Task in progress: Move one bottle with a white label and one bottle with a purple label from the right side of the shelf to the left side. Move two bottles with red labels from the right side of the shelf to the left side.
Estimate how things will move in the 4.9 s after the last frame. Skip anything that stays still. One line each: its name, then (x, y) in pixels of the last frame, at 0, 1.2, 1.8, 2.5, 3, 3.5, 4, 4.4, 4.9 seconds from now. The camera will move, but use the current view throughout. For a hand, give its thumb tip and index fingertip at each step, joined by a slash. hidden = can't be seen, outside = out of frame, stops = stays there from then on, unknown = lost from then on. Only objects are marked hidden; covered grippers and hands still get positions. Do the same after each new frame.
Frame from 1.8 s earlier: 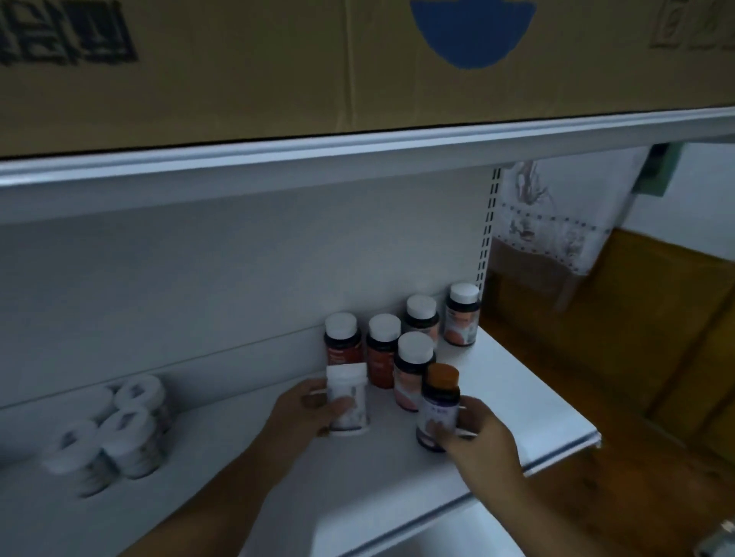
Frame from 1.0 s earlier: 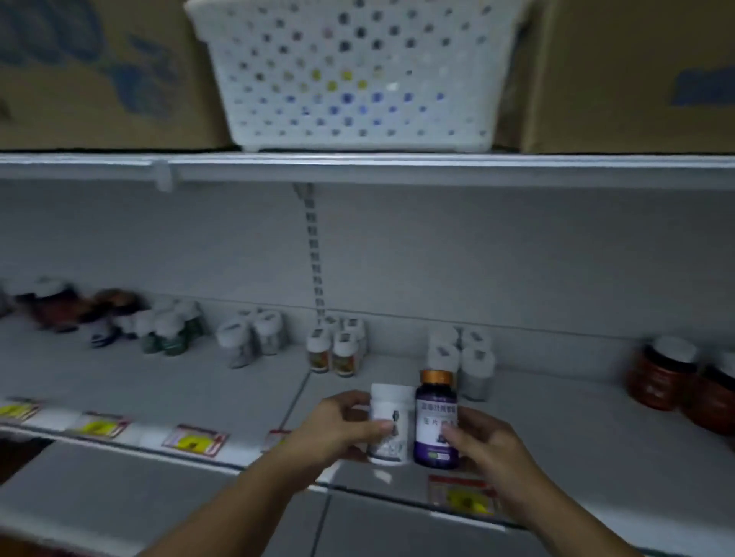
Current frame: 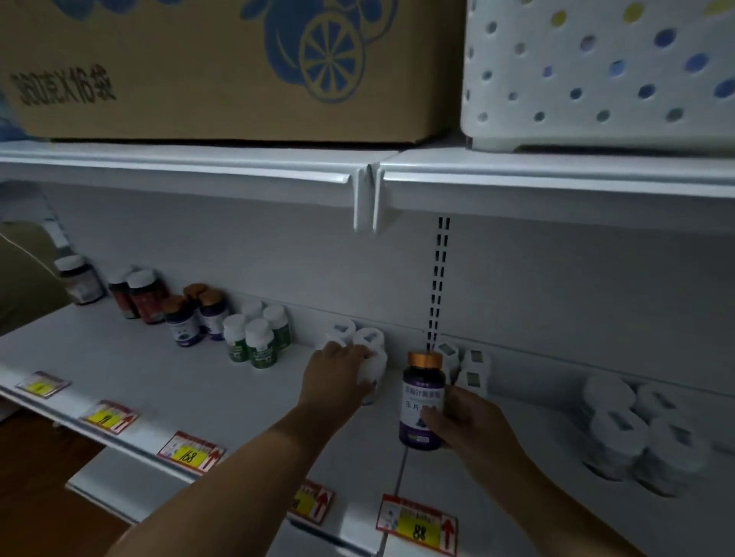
purple bottle with orange cap: (423, 400) (202, 325) stops
left hand: (372, 381)/(367, 351) (151, 310)/(164, 282) (220, 297)/(240, 266) outside outside outside outside outside outside
right hand: (421, 412)/(418, 393) (190, 328)/(221, 325) (195, 381)/(206, 328) outside outside outside outside outside outside

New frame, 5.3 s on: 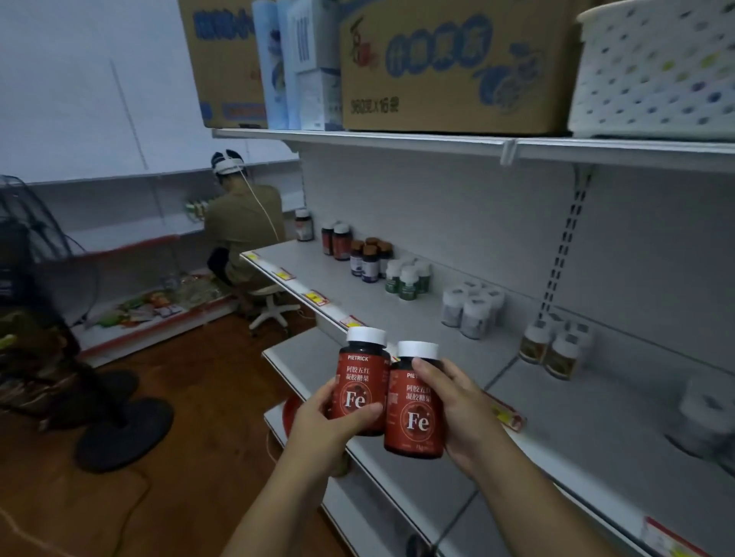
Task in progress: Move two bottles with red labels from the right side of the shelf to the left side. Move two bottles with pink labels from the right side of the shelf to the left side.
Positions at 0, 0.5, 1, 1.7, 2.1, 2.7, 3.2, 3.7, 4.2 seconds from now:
red-label Fe bottle: (362, 381) (292, 270) (297, 247) (314, 240) hidden hidden hidden hidden hidden
red-label Fe bottle: (416, 399) (329, 281) (324, 263) (327, 247) stops
left hand: (384, 407)/(365, 373) (301, 276)/(293, 266) (298, 256)/(296, 245) (312, 247)/(313, 227) (328, 224)/(336, 200) (557, 386)/(615, 358) outside outside outside
right hand: (411, 368)/(403, 360) (317, 249)/(322, 251) (310, 242)/(320, 238) (306, 224)/(333, 224) (318, 245)/(334, 230) (484, 412)/(519, 422) outside unknown

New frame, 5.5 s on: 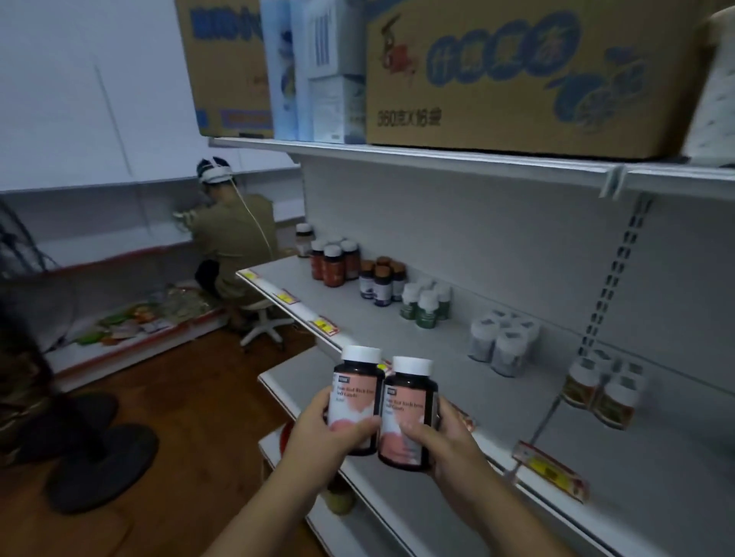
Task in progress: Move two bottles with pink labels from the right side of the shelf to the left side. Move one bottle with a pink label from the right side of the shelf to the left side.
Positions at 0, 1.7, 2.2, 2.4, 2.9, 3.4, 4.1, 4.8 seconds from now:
pink-label bottle with white cap: (356, 400) (285, 242) (291, 247) (284, 242) stops
pink-label bottle with white cap: (407, 412) (306, 248) (311, 241) stops
left hand: (380, 423)/(366, 393) (279, 243)/(281, 231) (286, 253)/(287, 239) (280, 246)/(282, 235) (345, 272)/(369, 257) (617, 463)/(671, 428) outside outside
right hand: (398, 430)/(399, 392) (297, 251)/(312, 250) (294, 252)/(312, 249) (271, 257)/(288, 244) (325, 313)/(344, 292) (541, 547)/(613, 513) unknown

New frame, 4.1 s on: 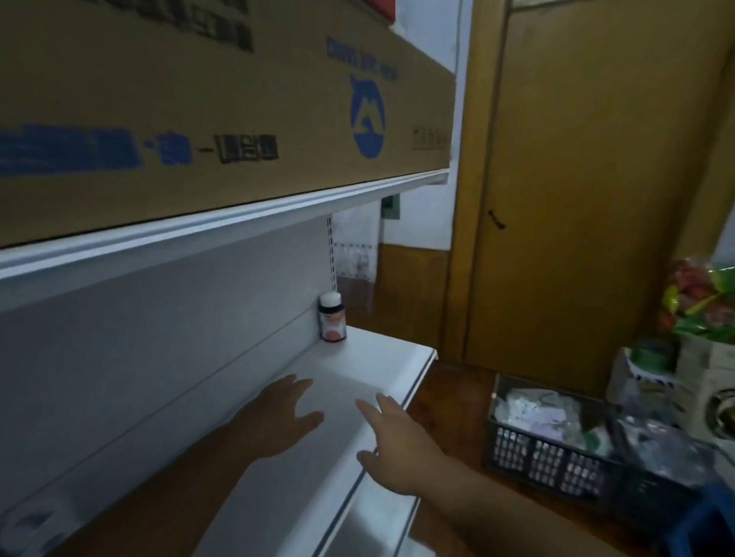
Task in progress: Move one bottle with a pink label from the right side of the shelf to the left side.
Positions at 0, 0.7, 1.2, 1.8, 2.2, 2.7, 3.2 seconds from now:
pink-label bottle with white cap: (332, 317) (333, 315) (153, 447) hidden hidden hidden hidden
left hand: (323, 409)/(310, 373) (312, 362)/(290, 341) (209, 478)/(82, 415) unknown
right hand: (354, 443)/(357, 388) (329, 319)/(340, 311) (156, 446)/(144, 431) unknown

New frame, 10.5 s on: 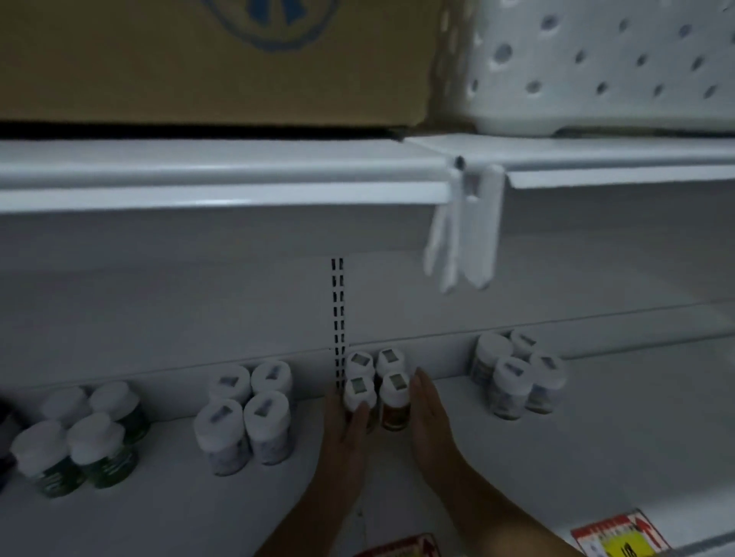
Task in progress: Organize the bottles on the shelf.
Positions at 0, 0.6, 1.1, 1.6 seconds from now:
left hand: (367, 401)/(346, 372) (378, 400)/(356, 369) (500, 399)/(471, 364) (573, 393)/(487, 355)
right hand: (414, 378)/(416, 362) (398, 368)/(393, 361) (564, 383)/(550, 362) (565, 348)/(529, 346)

